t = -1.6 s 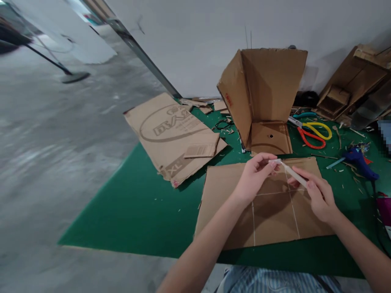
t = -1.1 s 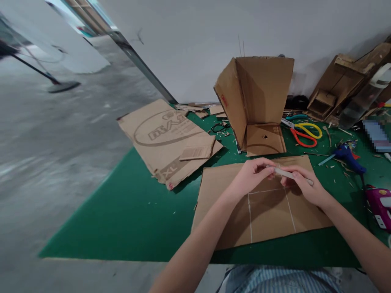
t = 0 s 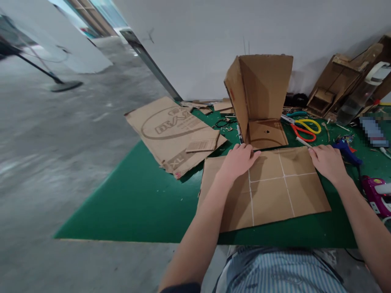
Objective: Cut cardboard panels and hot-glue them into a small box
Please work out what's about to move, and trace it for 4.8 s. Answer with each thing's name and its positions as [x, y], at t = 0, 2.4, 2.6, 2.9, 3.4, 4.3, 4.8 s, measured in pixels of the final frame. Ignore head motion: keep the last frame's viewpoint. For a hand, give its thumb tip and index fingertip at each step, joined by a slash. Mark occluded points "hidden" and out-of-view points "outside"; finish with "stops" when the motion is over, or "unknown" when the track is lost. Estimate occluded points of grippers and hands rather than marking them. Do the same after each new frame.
cardboard sheet with white grid lines: [264, 187] [282, 203] [292, 199] [293, 167] [298, 162] [297, 176] [297, 178]
slim silver utility knife: [239, 133] [239, 133] [239, 133] [239, 133] [239, 133] [235, 135] [212, 144]
left hand: [260, 154]/[253, 157] [270, 165]/[269, 157] [283, 155]/[281, 148] [275, 134]/[272, 130] [234, 136]/[229, 131] [240, 145]/[238, 143] [219, 161]/[222, 157]

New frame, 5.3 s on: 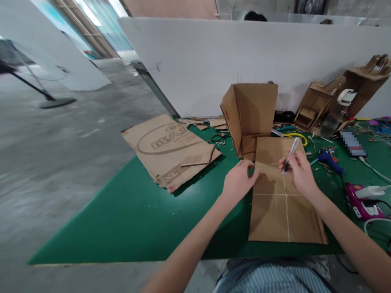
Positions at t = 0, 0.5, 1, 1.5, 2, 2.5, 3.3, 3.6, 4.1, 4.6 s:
cardboard sheet with white grid lines: [285, 187] [289, 186] [260, 99] [253, 102] [252, 94] stops
slim silver utility knife: [291, 155] [312, 142] [287, 146] [277, 133] [273, 131] [272, 129] [271, 128] [270, 128] [269, 127] [268, 125]
left hand: [259, 171]/[257, 169] [264, 159]/[264, 160] [242, 130]/[239, 125] [250, 128]/[245, 119] [246, 125]/[241, 118] [248, 126]/[242, 119] stops
right hand: [289, 156]/[285, 153] [307, 149]/[316, 135] [290, 155]/[286, 152] [283, 152]/[280, 133] [283, 153]/[277, 136] [282, 150]/[276, 132] [281, 150]/[275, 132] [280, 149]/[274, 133] [280, 148]/[273, 132] [282, 147]/[273, 131]

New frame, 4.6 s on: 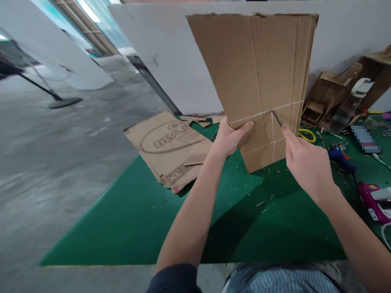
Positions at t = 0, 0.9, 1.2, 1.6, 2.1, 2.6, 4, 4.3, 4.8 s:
right hand: [294, 145]/[283, 128] [292, 149]/[280, 125] [291, 146]/[280, 123] [290, 143]/[279, 121] [290, 147]/[278, 123] [292, 150]/[279, 128] [290, 150]/[281, 130] [289, 148]/[280, 128] [290, 153]/[280, 133]

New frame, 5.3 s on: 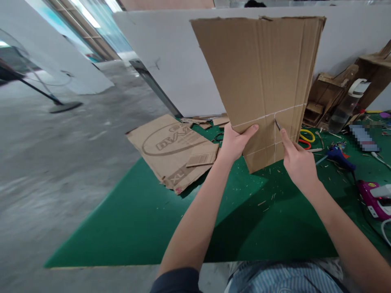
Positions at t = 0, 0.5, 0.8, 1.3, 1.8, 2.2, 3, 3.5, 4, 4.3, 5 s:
slim silver utility knife: [278, 125] [279, 127] [278, 132] [278, 132] [278, 130] [278, 133] [279, 133] [278, 137] [278, 138] [278, 137] [279, 141]
right hand: [290, 150]/[280, 130] [291, 152]/[281, 131] [292, 160]/[282, 139] [294, 157]/[281, 136] [292, 157]/[281, 135] [293, 161]/[282, 139] [293, 160]/[280, 137] [292, 163]/[282, 141] [293, 164]/[282, 142] [293, 162]/[280, 140] [294, 166]/[282, 146]

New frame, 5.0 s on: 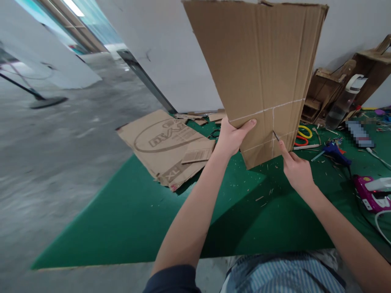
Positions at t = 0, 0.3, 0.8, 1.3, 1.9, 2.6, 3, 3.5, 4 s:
slim silver utility knife: [276, 136] [276, 137] [275, 136] [276, 139] [276, 141] [276, 143] stops
right hand: [291, 161]/[279, 141] [293, 162]/[279, 142] [289, 160]/[278, 139] [291, 163]/[278, 143] [292, 165]/[279, 147] [290, 163]/[278, 148] [293, 165]/[279, 149] [290, 163]/[277, 145] [291, 165]/[279, 149]

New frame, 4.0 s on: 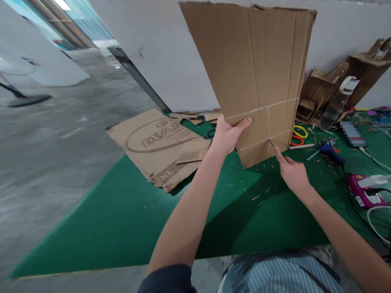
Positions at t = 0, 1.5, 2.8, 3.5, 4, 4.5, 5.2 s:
slim silver utility knife: [271, 144] [272, 146] [271, 148] [272, 151] [272, 153] [271, 151] [272, 155]
right hand: [287, 164]/[275, 148] [284, 166]/[275, 148] [284, 166]/[274, 148] [287, 171]/[275, 155] [288, 173]/[276, 157] [287, 171]/[275, 154] [289, 175]/[276, 159]

